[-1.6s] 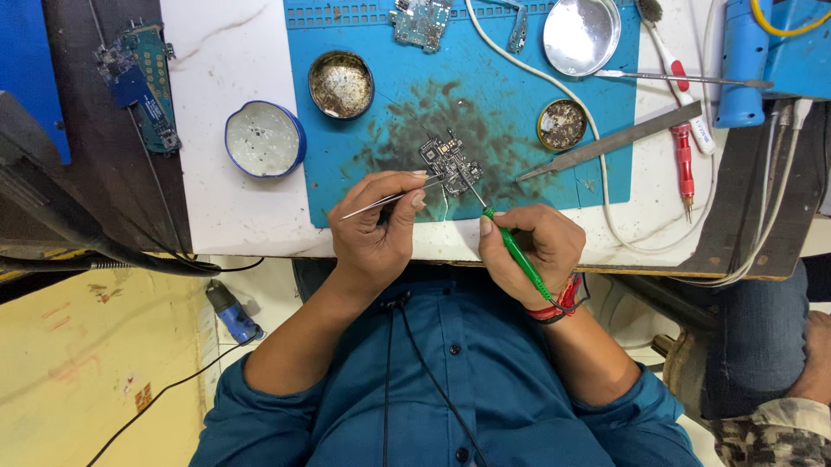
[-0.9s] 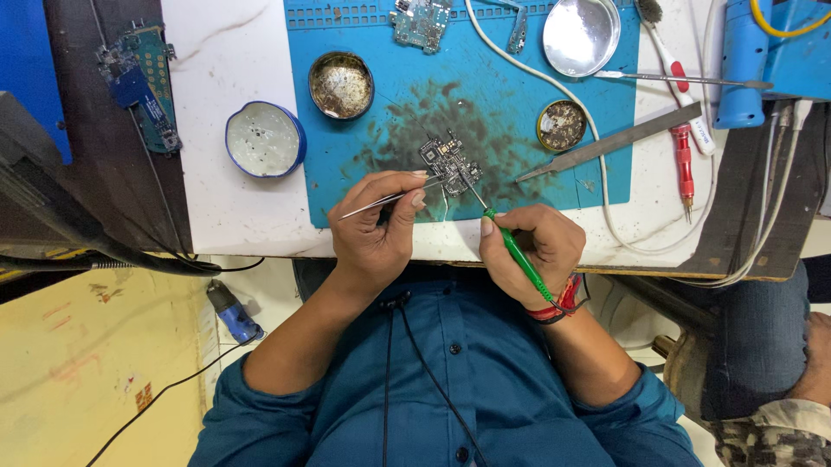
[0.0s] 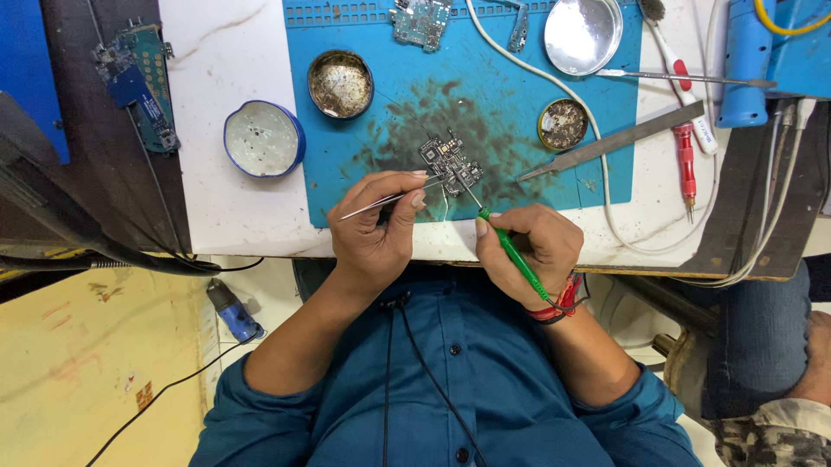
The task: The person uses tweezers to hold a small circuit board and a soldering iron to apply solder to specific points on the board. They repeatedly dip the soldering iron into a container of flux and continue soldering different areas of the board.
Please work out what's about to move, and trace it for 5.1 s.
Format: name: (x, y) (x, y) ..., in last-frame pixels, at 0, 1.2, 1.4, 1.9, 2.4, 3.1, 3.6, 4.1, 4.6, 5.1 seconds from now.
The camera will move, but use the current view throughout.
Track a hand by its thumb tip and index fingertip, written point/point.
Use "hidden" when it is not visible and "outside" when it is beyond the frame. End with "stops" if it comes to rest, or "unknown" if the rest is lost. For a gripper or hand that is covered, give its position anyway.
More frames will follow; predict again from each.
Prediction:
metal tweezers: (388, 198) (389, 199) (389, 200) (362, 216) (358, 213) (356, 212) (348, 210) (373, 174) (387, 172) (389, 173)
green-handled soldering iron: (503, 237) (501, 239) (507, 242) (557, 248) (615, 234) (653, 227) (668, 222) (560, 250) (507, 228) (505, 229)
left hand: (419, 190)/(418, 178) (418, 190)/(419, 177) (418, 190)/(419, 177) (394, 200)/(389, 187) (393, 197)/(386, 182) (391, 194)/(384, 178) (388, 194)/(381, 178) (421, 168)/(422, 152) (427, 165)/(428, 152) (429, 166)/(429, 153)
right hand: (484, 219)/(499, 219) (480, 221)/(496, 221) (488, 221)/(502, 224) (544, 228)/(554, 223) (614, 213)/(622, 212) (624, 199)/(630, 201) (640, 201)/(646, 209) (545, 236)/(557, 233) (489, 212)/(503, 209) (487, 216)/(500, 211)

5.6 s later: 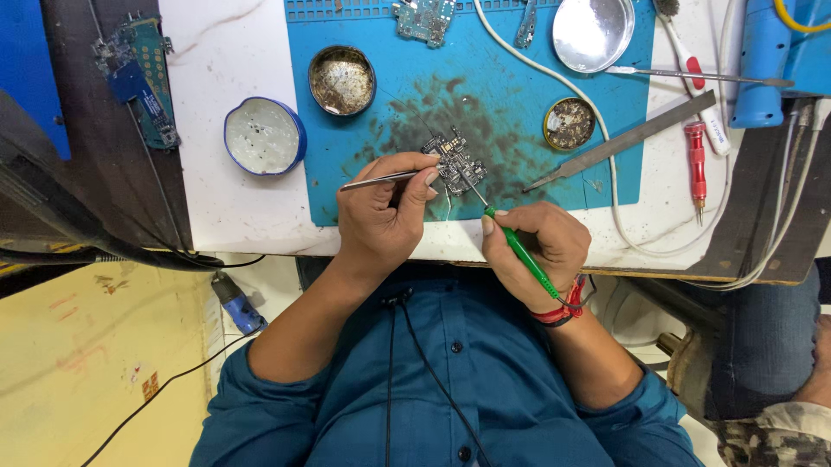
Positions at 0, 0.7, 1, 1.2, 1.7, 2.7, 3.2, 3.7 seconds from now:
metal tweezers: (390, 178) (389, 177) (390, 176) (388, 176) (389, 177) (388, 177) (377, 177) (365, 176)
green-handled soldering iron: (508, 235) (508, 232) (507, 233) (507, 233) (508, 234) (506, 237) (524, 214) (495, 208)
left hand: (432, 170)/(433, 158) (432, 168)/(432, 158) (432, 168)/(432, 158) (432, 170)/(433, 156) (430, 169)/(432, 158) (430, 170)/(429, 158) (421, 169)/(422, 155) (409, 168)/(410, 154)
right hand: (489, 219)/(502, 217) (490, 217)/(503, 215) (489, 217)/(502, 216) (487, 217)/(502, 214) (487, 219)/(501, 217) (488, 222)/(501, 221) (497, 210)/(504, 181) (458, 205)/(477, 176)

